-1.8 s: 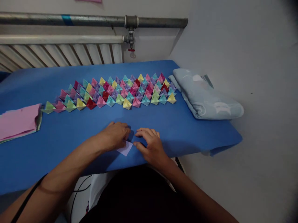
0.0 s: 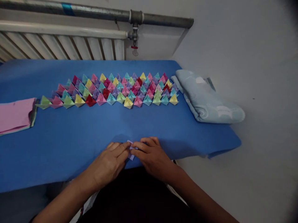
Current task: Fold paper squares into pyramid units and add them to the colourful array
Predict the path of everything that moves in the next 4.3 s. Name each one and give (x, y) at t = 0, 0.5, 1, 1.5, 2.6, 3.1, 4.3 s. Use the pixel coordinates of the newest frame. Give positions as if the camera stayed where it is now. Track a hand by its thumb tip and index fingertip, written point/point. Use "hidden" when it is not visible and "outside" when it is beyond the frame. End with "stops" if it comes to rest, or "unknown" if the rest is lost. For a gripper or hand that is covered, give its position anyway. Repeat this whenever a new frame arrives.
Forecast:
left hand: (123, 156)/(132, 152) (124, 156)/(132, 152) (129, 159)/(134, 147) (127, 156)/(134, 149) (128, 145)/(128, 146) (127, 150)/(129, 145) (122, 153)/(135, 143)
right hand: (139, 154)/(129, 152) (141, 153)/(132, 149) (138, 152)/(132, 148) (139, 149)/(134, 148) (136, 144)/(136, 146) (135, 146)/(134, 144) (138, 149)/(133, 151)

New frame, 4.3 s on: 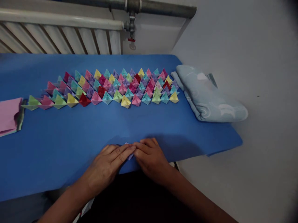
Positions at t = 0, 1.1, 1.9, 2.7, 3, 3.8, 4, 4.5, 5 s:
left hand: (120, 157)/(134, 147) (126, 147)/(128, 137) (127, 145)/(129, 134) (125, 147)/(131, 144) (126, 147)/(129, 146) (118, 156)/(126, 151) (114, 162)/(126, 152) (113, 163)/(125, 152) (129, 149)/(129, 147)
right hand: (136, 153)/(131, 154) (135, 146)/(136, 151) (137, 146)/(137, 152) (136, 147)/(139, 145) (136, 145)/(132, 146) (130, 148)/(127, 147) (130, 148)/(127, 146) (136, 146)/(135, 139) (140, 145)/(138, 144)

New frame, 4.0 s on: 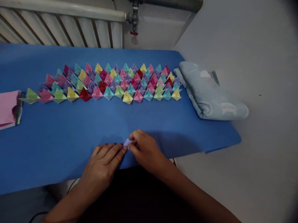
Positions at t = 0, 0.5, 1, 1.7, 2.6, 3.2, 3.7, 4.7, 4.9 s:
lavender origami paper: (128, 143) (130, 144) (134, 145) (130, 140) (131, 145) (135, 150) (131, 148) (129, 146) (128, 146)
left hand: (116, 157)/(128, 148) (116, 158)/(127, 148) (131, 145)/(131, 142) (126, 141)/(129, 135) (133, 149)/(128, 137) (135, 152)/(131, 166) (126, 147)/(125, 153) (125, 153)/(129, 145) (125, 153)/(129, 145)
right hand: (132, 143)/(129, 142) (138, 142)/(137, 135) (142, 141)/(140, 140) (131, 144)/(134, 141) (141, 150)/(133, 148) (136, 143)/(137, 149) (130, 139)/(133, 147) (132, 150)/(127, 148) (132, 150)/(128, 148)

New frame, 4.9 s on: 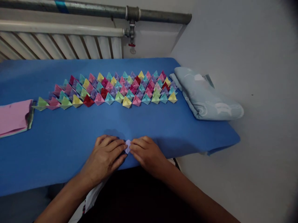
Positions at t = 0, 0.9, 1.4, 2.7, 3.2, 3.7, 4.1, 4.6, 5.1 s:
lavender origami paper: (128, 147) (129, 146) (128, 146) (129, 146) (129, 147) (125, 151) (131, 140) (132, 140) (131, 146)
left hand: (125, 153)/(128, 146) (125, 145)/(125, 147) (125, 143)/(123, 145) (125, 143)/(122, 144) (125, 142)/(128, 143) (124, 149)/(124, 149) (130, 142)/(126, 142) (129, 139)/(132, 139) (126, 151)/(131, 148)
right hand: (131, 151)/(128, 149) (132, 143)/(132, 146) (132, 142)/(132, 144) (134, 144)/(134, 145) (141, 144)/(139, 139) (139, 144)/(138, 141) (132, 142)/(132, 144) (135, 141)/(132, 141) (136, 150)/(132, 147)

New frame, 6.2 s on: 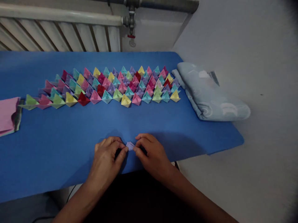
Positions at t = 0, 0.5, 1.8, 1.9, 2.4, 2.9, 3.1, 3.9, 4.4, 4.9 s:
lavender origami paper: (130, 146) (130, 146) (130, 148) (130, 146) (130, 145) (129, 147) (127, 142) (118, 100) (117, 103) (119, 113)
left hand: (126, 147)/(126, 149) (127, 146)/(124, 150) (125, 147)/(120, 146) (128, 146)/(121, 145) (127, 146)/(123, 146) (128, 141)/(126, 136) (131, 118)/(129, 119) (117, 97)/(117, 99) (118, 102)/(117, 101) (119, 108)/(117, 111)
right hand: (136, 146)/(135, 150) (135, 145)/(136, 149) (137, 146)/(134, 146) (136, 145)/(135, 147) (137, 147)/(132, 145) (137, 148)/(132, 145) (135, 140)/(127, 137) (125, 100)/(120, 100) (122, 101)/(119, 101) (121, 111)/(119, 111)

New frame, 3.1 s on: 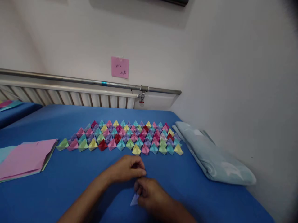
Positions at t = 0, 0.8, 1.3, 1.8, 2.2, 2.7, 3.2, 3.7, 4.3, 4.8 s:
lavender origami paper: (136, 199) (133, 150) (131, 153) (131, 162) (130, 164) stops
left hand: (143, 170)/(141, 171) (133, 148)/(131, 149) (132, 153)/(131, 151) (132, 157)/(130, 161) (129, 159)/(129, 163) (126, 158)/(126, 161) (130, 162)/(128, 162) (127, 161)/(128, 162) stops
right hand: (144, 197)/(137, 192) (138, 151)/(134, 151) (135, 152)/(133, 151) (133, 160)/(131, 161) (133, 162)/(131, 164) (133, 163)/(132, 164) (134, 166)/(133, 166) (135, 168)/(137, 169) (133, 170)/(134, 172) (135, 172)/(135, 175)

